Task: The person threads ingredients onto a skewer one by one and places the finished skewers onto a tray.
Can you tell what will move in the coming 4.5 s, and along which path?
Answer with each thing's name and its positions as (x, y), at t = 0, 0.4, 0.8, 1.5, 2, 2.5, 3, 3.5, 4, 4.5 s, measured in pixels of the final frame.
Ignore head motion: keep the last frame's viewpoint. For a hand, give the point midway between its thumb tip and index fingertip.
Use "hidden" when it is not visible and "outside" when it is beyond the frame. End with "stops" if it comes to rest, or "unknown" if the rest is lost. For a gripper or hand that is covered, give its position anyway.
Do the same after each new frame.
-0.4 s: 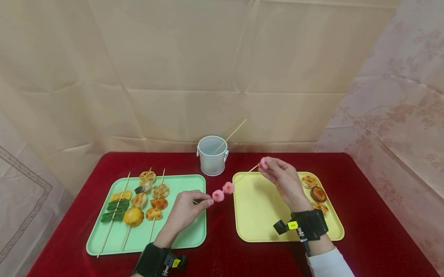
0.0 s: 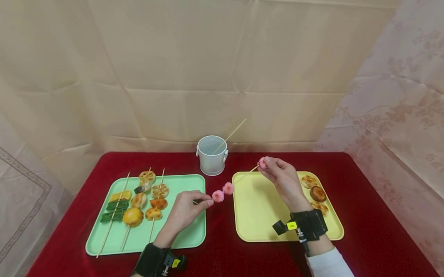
wooden skewer with pink balls: (223, 192) (224, 193) (224, 193) (224, 192) (222, 191) (211, 188) (183, 199) (172, 204) stops
pink ball: (263, 163) (260, 165) (251, 170) (239, 180) (235, 178) (223, 174) (192, 183) (176, 188) stops
left hand: (214, 202) (214, 202) (215, 202) (214, 202) (212, 201) (202, 200) (178, 215) (169, 219) (172, 224) (175, 195)
right hand: (264, 159) (261, 161) (252, 167) (239, 177) (243, 174) (252, 167) (251, 168) stops

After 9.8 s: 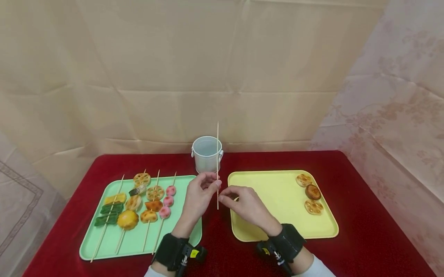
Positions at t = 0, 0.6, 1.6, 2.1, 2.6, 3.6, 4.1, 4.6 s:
wooden skewer: (218, 166) (220, 170) (212, 175) (214, 177) (214, 178) (220, 191) stops
lotus root slice: (304, 180) hidden (301, 177) (292, 167) (264, 165) (255, 164) stops
left hand: (220, 179) (216, 186) (206, 191) (208, 192) (208, 192) (210, 201) stops
right hand: (221, 197) (282, 175) (300, 179) (287, 167) (261, 161) (255, 159) stops

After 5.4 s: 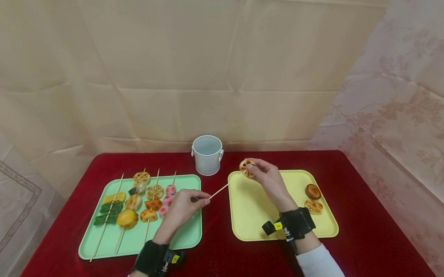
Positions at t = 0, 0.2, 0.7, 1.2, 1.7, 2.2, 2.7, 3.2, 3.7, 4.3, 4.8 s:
wooden skewer: (220, 190) (220, 190) (223, 189) (222, 186) (223, 184) (217, 179) stops
lotus root slice: (248, 168) (241, 172) (236, 175) (224, 183) (218, 188) (213, 185) stops
brown mushroom: (313, 192) (313, 192) (313, 192) (313, 192) (313, 192) (313, 192) (313, 192) (313, 190) (311, 189) (292, 163) (263, 162)
right hand: (247, 163) (241, 168) (238, 172) (226, 180) (221, 185) (251, 171) (297, 174) (308, 185) (308, 191) (284, 162) (259, 158)

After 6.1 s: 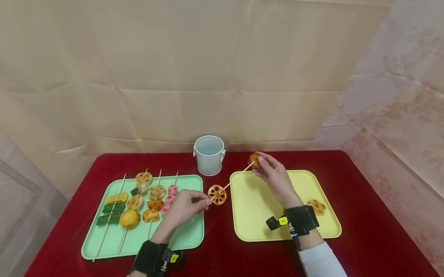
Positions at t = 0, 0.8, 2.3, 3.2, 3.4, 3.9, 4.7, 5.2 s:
wooden skewer: (223, 189) (225, 188) (224, 186) (222, 182) stops
brown mushroom: (256, 160) (249, 162) (230, 178) (228, 176) stops
right hand: (258, 156) (252, 159) (231, 175) (238, 170) (244, 167) (279, 171) (312, 198) (311, 207)

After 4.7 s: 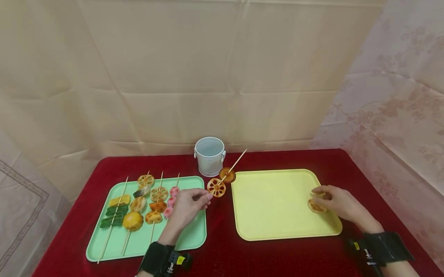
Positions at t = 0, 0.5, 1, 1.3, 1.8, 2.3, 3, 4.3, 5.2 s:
lotus root slice: (317, 205) (317, 202) (310, 195) (296, 184) (276, 163) (261, 161) (257, 163) (257, 159) (254, 161)
right hand: (312, 197) (311, 205) (304, 194) (289, 185) (272, 161) (259, 159) (259, 158) (262, 155) (258, 157)

